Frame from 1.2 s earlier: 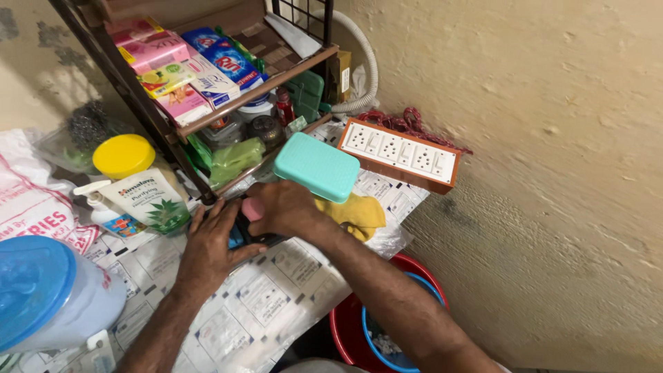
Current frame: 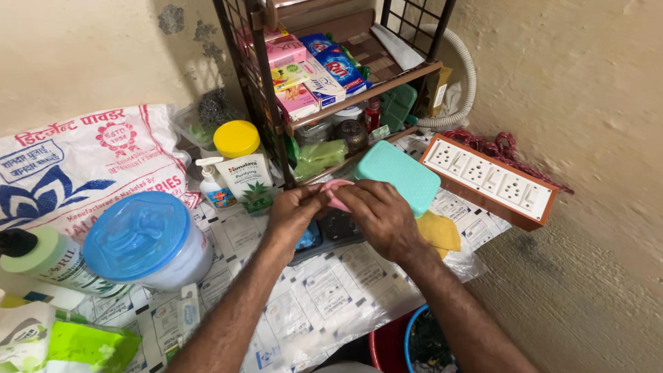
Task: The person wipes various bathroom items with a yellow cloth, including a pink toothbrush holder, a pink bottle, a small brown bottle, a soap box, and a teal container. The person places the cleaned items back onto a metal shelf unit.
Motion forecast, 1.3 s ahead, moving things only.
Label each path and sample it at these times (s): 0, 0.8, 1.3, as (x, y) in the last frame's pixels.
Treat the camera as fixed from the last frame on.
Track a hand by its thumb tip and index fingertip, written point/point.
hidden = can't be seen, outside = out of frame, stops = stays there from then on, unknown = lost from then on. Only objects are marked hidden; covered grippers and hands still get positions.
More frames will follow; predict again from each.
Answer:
pink soap bar: (337, 194) (341, 218) hidden
yellow cloth: (439, 232) (401, 224) (418, 234)
blue soap bar: (307, 237) (307, 237) (294, 225)
left hand: (329, 193)/(331, 191) (315, 192)/(310, 180) (284, 230)/(277, 207)
right hand: (347, 210)/(341, 185) (406, 229)/(411, 214) (302, 247)/(296, 208)

